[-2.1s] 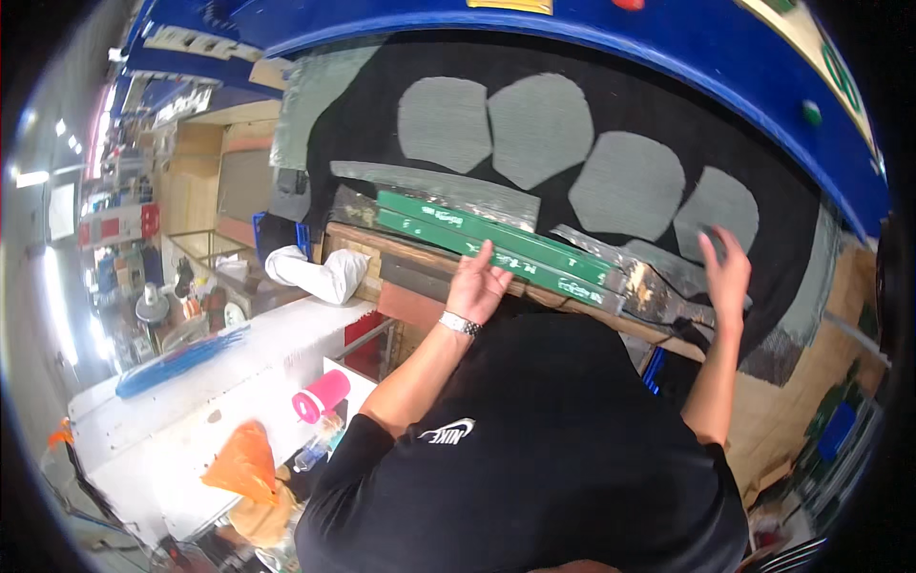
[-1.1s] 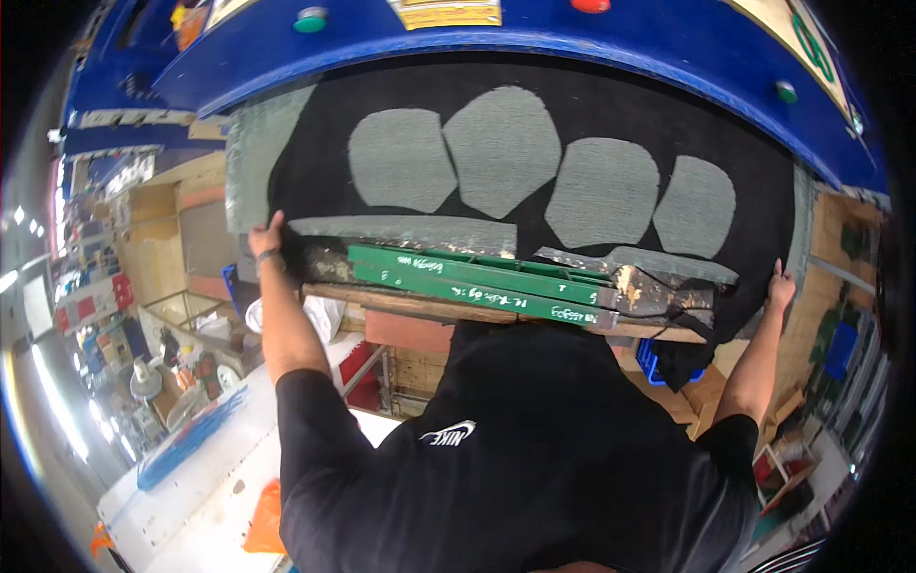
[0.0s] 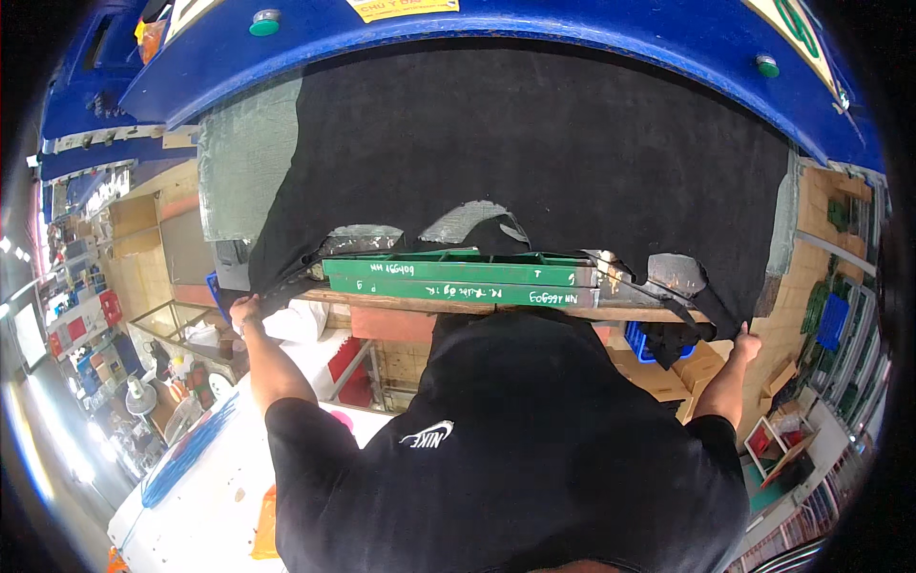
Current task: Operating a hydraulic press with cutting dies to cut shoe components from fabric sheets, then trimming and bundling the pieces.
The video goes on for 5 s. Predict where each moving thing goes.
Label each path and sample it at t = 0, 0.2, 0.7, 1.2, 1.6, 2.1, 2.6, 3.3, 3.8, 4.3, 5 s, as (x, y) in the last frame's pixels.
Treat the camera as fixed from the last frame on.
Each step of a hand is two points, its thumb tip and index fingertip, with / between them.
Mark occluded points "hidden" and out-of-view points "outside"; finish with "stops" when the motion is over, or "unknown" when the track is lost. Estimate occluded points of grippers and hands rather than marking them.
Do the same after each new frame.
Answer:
large black fabric sheet: (522, 150) (518, 149) (513, 145) (508, 107) stops
long green cutting die: (461, 268) (461, 268) (452, 263) (380, 231) (418, 170) (430, 170) (435, 172) (446, 177) (474, 172) (444, 185) (444, 185)
long green cutting die: (461, 291) (461, 291) (461, 291) (461, 291) (461, 291) (461, 291) (461, 291) (461, 291) (461, 291) (464, 292) (554, 218)
left hand: (257, 293)/(249, 298) (254, 288)/(249, 288) (305, 235)/(295, 226) (296, 255)/(289, 250) (319, 207)/(292, 191) (319, 203)/(301, 188) (321, 199)/(303, 185) (327, 199)/(309, 184) (339, 220)/(315, 190) (470, 296)/(463, 283) (475, 287)/(472, 274)
right hand: (743, 316)/(747, 329) (743, 305)/(754, 312) (500, 270)/(506, 257) (510, 238)/(521, 232) (476, 189)/(481, 185) (555, 192)/(559, 152) (559, 196)/(564, 160) (568, 198)/(575, 164) (555, 203)/(568, 167) (593, 218)/(609, 191) (541, 322)/(640, 213)

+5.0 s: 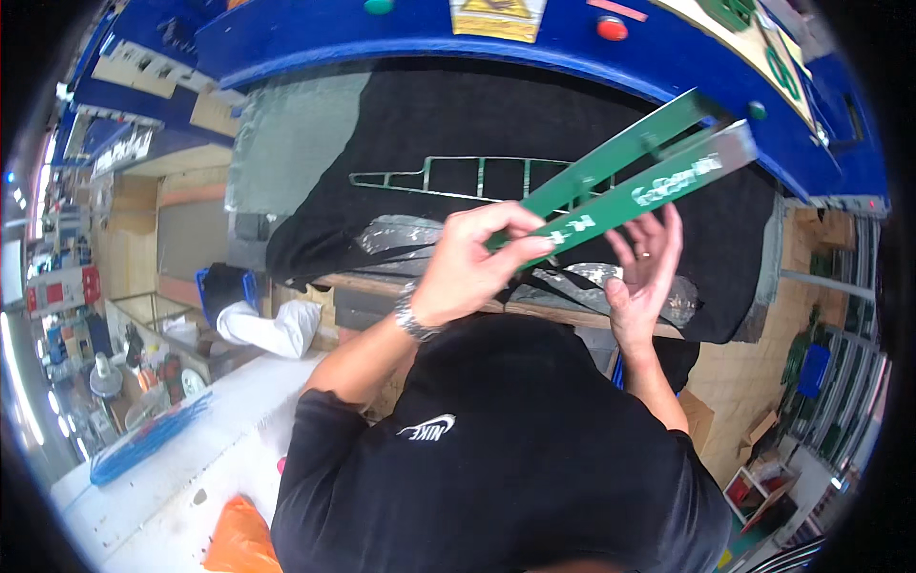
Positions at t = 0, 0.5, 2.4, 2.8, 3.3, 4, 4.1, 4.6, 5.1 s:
long green cutting die: (487, 178) (487, 178) (487, 178) (487, 178) (487, 178) (487, 178) (487, 178) (457, 173) (484, 191)
long green cutting die: (623, 186) (678, 114) (480, 136) stops
grey-green sliding cutting board: (501, 186) (501, 186) (501, 186) (519, 161) (502, 123) (522, 111) (511, 128) (484, 203) (484, 203)
left hand: (546, 249)/(543, 238) (458, 146)/(463, 123) (412, 210)/(409, 203) (461, 223)/(461, 199) (480, 174)/(472, 155) (492, 170)/(489, 154) (491, 194)/(487, 177) (355, 163)/(358, 162) (380, 184)/(371, 177)
right hand: (603, 283)/(671, 208) (586, 216)/(644, 141) (665, 176)/(665, 170) (776, 145)/(760, 142) (624, 205)/(634, 188) (632, 208)/(643, 198) (628, 227)/(642, 216) (522, 200)/(525, 184) (563, 251)/(570, 247)

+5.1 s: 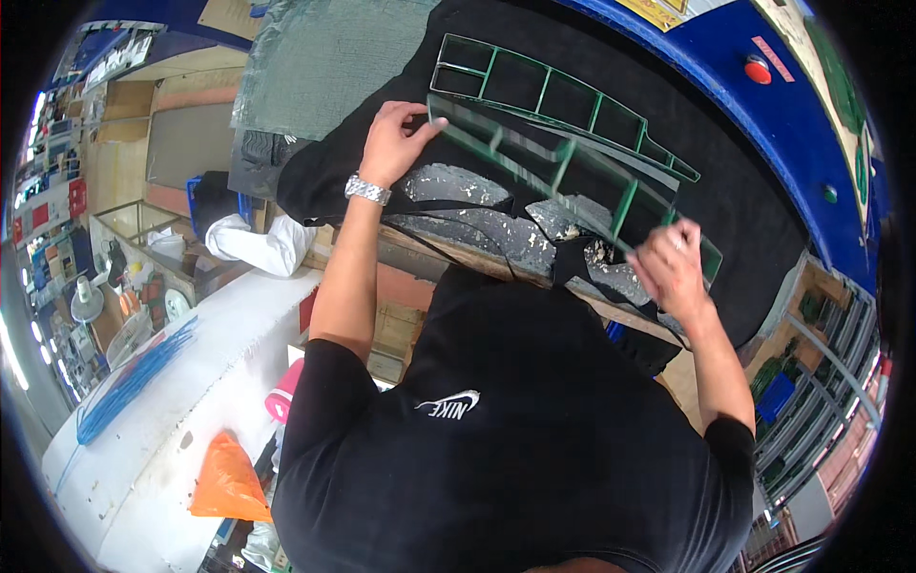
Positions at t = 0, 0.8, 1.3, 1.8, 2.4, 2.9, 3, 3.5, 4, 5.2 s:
long green cutting die: (580, 179) (561, 266) stops
long green cutting die: (561, 100) (561, 100) (561, 100) (561, 100) (546, 83) (598, 186) (601, 208) (599, 200) stops
long black cut fabric piece: (572, 155) (556, 163) (482, 170) (366, 150) (366, 115) stops
long black cut fabric piece: hidden hidden hidden hidden hidden (552, 87) (552, 87) (547, 85) (501, 71) (406, 126)
left hand: (435, 121)/(424, 110) (448, 151)/(446, 132) (528, 225)/(521, 160) (367, 248)/(364, 224) (348, 185)/(346, 169) (465, 57)/(445, 47) (466, 51)/(445, 45) (464, 56)/(441, 46) (419, 24)/(414, 14) (336, 253)/(336, 247)
right hand: (630, 258)/(640, 258) (502, 161)/(501, 130) (399, 141)/(415, 125) outside (563, 117)/(554, 52) (617, 223)/(612, 156) (612, 234)/(606, 173) (597, 125)/(611, 87) (593, 118)/(599, 116) (411, 16)/(416, 1)

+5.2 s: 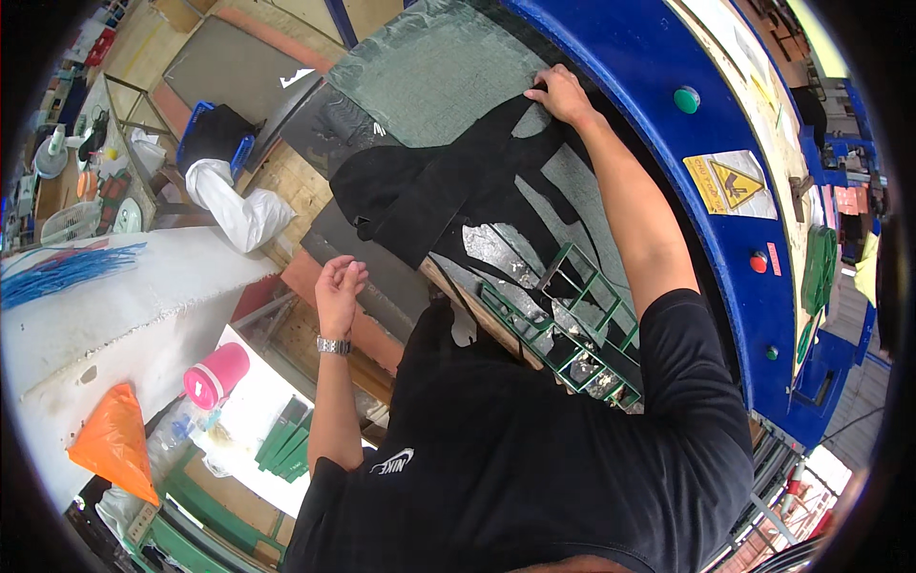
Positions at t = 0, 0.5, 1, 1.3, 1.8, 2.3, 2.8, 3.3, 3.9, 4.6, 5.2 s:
long black cut fabric piece: (451, 193) (459, 186) (439, 218) (430, 316) (377, 406) (365, 483) (390, 497) (415, 512) (415, 512) hidden hidden
long black cut fabric piece: (461, 179) (465, 170) (451, 177) (440, 249) (371, 387) (361, 476) (390, 492) (414, 509) (414, 509) hidden hidden
left hand: (353, 263)/(352, 258) (420, 196)/(413, 177) (449, 215)/(440, 192) (445, 318)/(436, 298) (410, 438)/(405, 427) (426, 474)/(425, 467) (446, 474)/(444, 469) (459, 477)/(461, 468) (406, 466)/(402, 459) (499, 362)/(496, 345) (580, 313)/(616, 281)
right hand: (526, 92)/(535, 82) (530, 77)/(535, 70) (506, 119)/(509, 96) (493, 66)/(496, 38) (282, 274)/(283, 265) (286, 486)/(280, 483) (332, 520)/(330, 519) (383, 526)/(380, 526) (432, 367)/(429, 346) (596, 430)/(610, 423) (613, 433)/(622, 425)

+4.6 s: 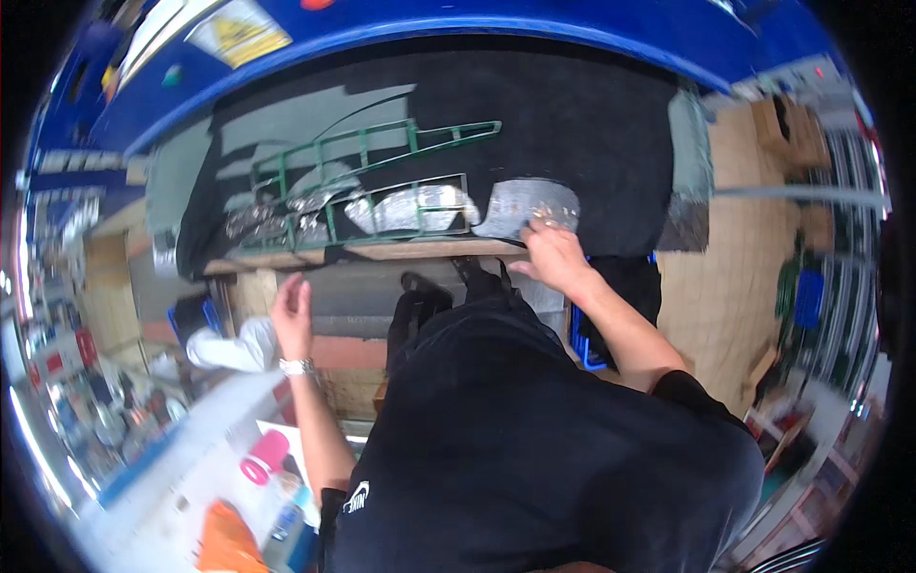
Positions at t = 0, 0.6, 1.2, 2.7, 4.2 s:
long green cutting die: (365, 155) (374, 154) (512, 130) (523, 149) (528, 153)
left hand: (308, 285)/(302, 276) (345, 188)/(345, 136) (501, 158)/(503, 104) (415, 189)/(410, 166) (406, 188)/(402, 159)
right hand: (518, 266)/(530, 244) (530, 252)/(544, 234) (603, 169)/(624, 121) (642, 170)/(659, 160) (637, 178)/(653, 166)

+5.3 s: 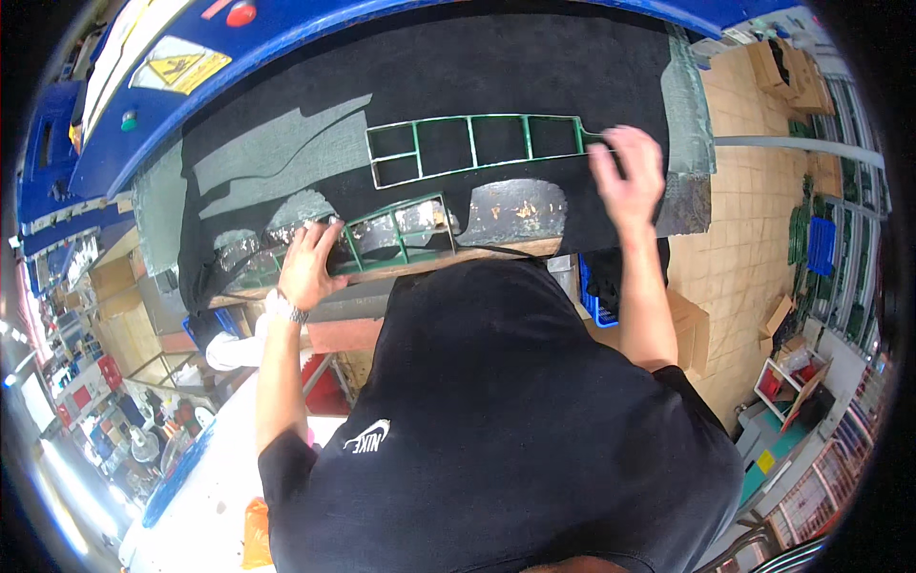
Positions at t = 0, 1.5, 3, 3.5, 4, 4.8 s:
long green cutting die: (358, 244) (508, 95) (486, 99) (492, 102) (499, 105) (520, 66)
left hand: (341, 278)/(339, 222) (367, 133)/(360, 127) (364, 133)/(355, 127) (368, 134)/(355, 126) (367, 137)/(355, 128) (363, 103)/(354, 102)
right hand: (593, 153)/(603, 140) (574, 119)/(555, 70) (584, 98)/(594, 71) (489, 131)/(511, 90) (483, 134)/(507, 94) (646, 81)/(644, 73)

